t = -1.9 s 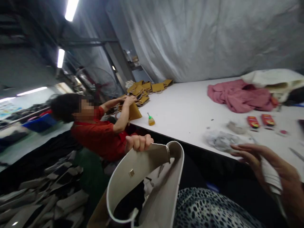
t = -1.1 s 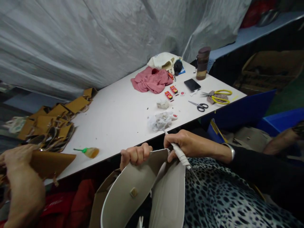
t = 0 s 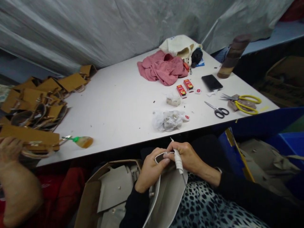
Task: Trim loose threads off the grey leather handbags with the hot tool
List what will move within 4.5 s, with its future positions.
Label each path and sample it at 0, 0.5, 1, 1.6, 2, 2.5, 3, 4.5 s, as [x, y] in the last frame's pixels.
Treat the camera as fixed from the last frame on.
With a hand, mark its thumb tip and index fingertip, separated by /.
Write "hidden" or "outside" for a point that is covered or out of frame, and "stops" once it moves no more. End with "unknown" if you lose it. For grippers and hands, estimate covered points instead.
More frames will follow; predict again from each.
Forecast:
grey leather handbag: [165, 193] [165, 167] stops
white pen-shaped hot tool: [179, 161] [200, 139] [188, 123] [187, 126] [184, 126] [183, 126] [183, 126] [187, 120]
small white sachet with red logo: [186, 118] [186, 118] [184, 118] [181, 121] [180, 122] [178, 121] [179, 121] [184, 114]
left hand: [169, 159]/[171, 155] [164, 147]/[165, 150] stops
right hand: [165, 155]/[168, 156] [185, 128]/[181, 126] [185, 119]/[183, 115] [180, 122]/[180, 119] [179, 122]/[179, 120] [183, 119]/[178, 120] [184, 119]/[178, 120] [185, 113]/[183, 112]

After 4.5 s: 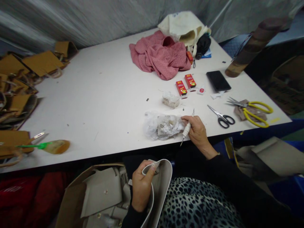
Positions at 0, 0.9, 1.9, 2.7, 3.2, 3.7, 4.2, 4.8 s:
grey leather handbag: [156, 192] [157, 191] [160, 196] [154, 213] [156, 216] [155, 217] [157, 202] [154, 202]
white pen-shaped hot tool: [187, 130] [194, 134] [198, 133] [190, 134] [180, 147] [172, 149] [183, 146] [185, 128]
left hand: [155, 165]/[156, 167] [155, 165]/[155, 166] [160, 163]/[161, 166] [161, 164]/[162, 164] [163, 165]/[164, 166] [162, 168]/[165, 169] [158, 167]/[160, 169] [152, 164]/[152, 165]
right hand: [185, 122]/[182, 119] [184, 126]/[184, 121] [178, 131]/[177, 130] [173, 133]/[172, 133] [167, 153]/[167, 158] [161, 157]/[164, 163] [168, 149]/[166, 154] [171, 128]/[171, 130]

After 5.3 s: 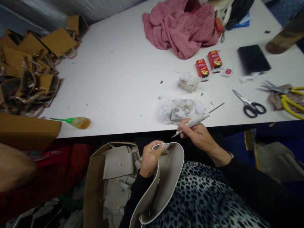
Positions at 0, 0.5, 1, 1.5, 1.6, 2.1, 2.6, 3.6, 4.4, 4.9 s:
grey leather handbag: [160, 182] [161, 185] [162, 186] [163, 187] [162, 188] [164, 191] [166, 193] [138, 167] [140, 161] [144, 167]
white pen-shaped hot tool: [195, 122] [184, 129] [183, 131] [190, 133] [205, 135] [218, 151] [242, 171] [206, 171] [164, 153] [177, 157]
left hand: [166, 145]/[165, 146] [167, 147]/[166, 147] [168, 148]/[167, 149] [168, 149]/[167, 149] [168, 148]/[166, 149] [172, 152]/[171, 148] [177, 157]/[176, 151] [116, 180]/[112, 179] unknown
right hand: [182, 124]/[180, 132] [171, 136]/[172, 141] [169, 138]/[171, 143] [175, 137]/[175, 143] [183, 136]/[178, 138] [195, 144]/[187, 142] [215, 158]/[203, 153] [192, 165]/[189, 156] [167, 151]/[162, 145] [172, 155]/[177, 153]

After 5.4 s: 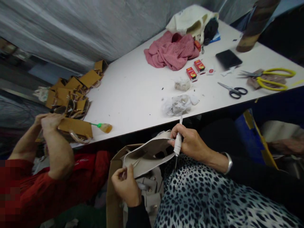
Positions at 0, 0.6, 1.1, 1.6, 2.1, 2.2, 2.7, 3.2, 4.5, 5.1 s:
grey leather handbag: [150, 156] [157, 163] [158, 157] [136, 159] [179, 151] [178, 148] [178, 146] [179, 147] [177, 145] [174, 144]
white pen-shaped hot tool: [178, 142] [173, 137] [174, 133] [214, 103] [203, 99] [200, 98] [192, 100] [197, 101] [199, 98] [185, 102]
left hand: [129, 164]/[123, 169] [166, 141]/[169, 132] [168, 135]/[169, 131] [147, 119]/[146, 120] [183, 126]/[182, 128] [181, 125]/[180, 126] [180, 123]/[179, 125] [181, 124]/[180, 125] [176, 123]/[176, 125] [173, 122]/[171, 124]
right hand: [169, 141]/[173, 138] [163, 137]/[169, 133] [163, 133]/[171, 129] [200, 97]/[192, 95] [189, 99]/[190, 101] [187, 99]/[188, 101] [180, 101]/[182, 104] [186, 103]/[186, 110] [186, 98]/[186, 102] [176, 102]/[180, 105]

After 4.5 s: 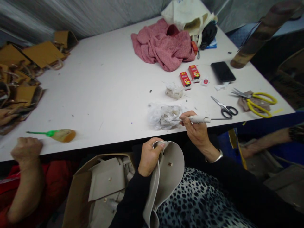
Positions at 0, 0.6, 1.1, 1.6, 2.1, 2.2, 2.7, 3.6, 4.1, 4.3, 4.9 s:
grey leather handbag: [165, 176] [162, 175] [161, 176] [161, 177] [161, 178] [161, 178] [162, 178] [158, 184] [108, 201] [110, 193] [139, 178]
white pen-shaped hot tool: [198, 119] [179, 120] [184, 126] [179, 128] [178, 127] [179, 127] [179, 126] [193, 135] [190, 161] [184, 174] [182, 173]
left hand: [165, 143]/[164, 144] [162, 143]/[159, 142] [161, 144]/[158, 143] [161, 146]/[158, 144] [162, 145]/[158, 143] [162, 145]/[159, 143] [163, 145]/[160, 144] [153, 147]/[150, 146] [58, 194]/[51, 196] [57, 211]/[47, 211] [119, 178]/[118, 179]
right hand: [182, 117]/[180, 119] [168, 119]/[172, 121] [171, 130]/[169, 136] [166, 132]/[166, 138] [167, 129]/[165, 137] [167, 129]/[166, 137] [168, 128]/[166, 135] [177, 132]/[170, 127] [171, 157]/[174, 155] [164, 178]/[169, 169] [167, 176]/[173, 166]

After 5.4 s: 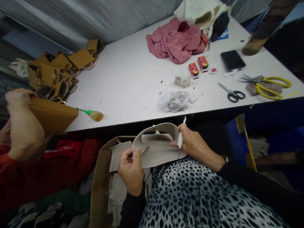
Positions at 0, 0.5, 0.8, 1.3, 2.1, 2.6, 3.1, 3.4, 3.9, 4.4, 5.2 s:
grey leather handbag: [158, 144] [157, 147] [154, 146] [154, 147] [152, 150] [149, 160] [153, 150] [155, 150] [164, 143] [163, 142] [166, 146]
white pen-shaped hot tool: [181, 139] [181, 140] [184, 136] [185, 136] [172, 129] [171, 128] [187, 114] [200, 108] [205, 97] [194, 96] [193, 100]
left hand: [138, 149]/[135, 151] [139, 151]/[136, 155] [136, 151]/[134, 159] [134, 156]/[136, 155] [134, 200]/[143, 198] [161, 135]/[166, 121] [163, 120]/[165, 121] [167, 118]/[166, 120] [172, 114]/[170, 117] [172, 114]/[169, 116] [175, 118]/[173, 120]
right hand: [171, 143]/[177, 134] [179, 142]/[178, 138] [179, 137]/[182, 134] [170, 136]/[177, 132] [162, 129]/[166, 127] [159, 129]/[165, 125] [177, 108]/[178, 107] [191, 100]/[189, 100] [192, 94]/[192, 97] [182, 97]/[182, 99] [182, 101]/[180, 109]

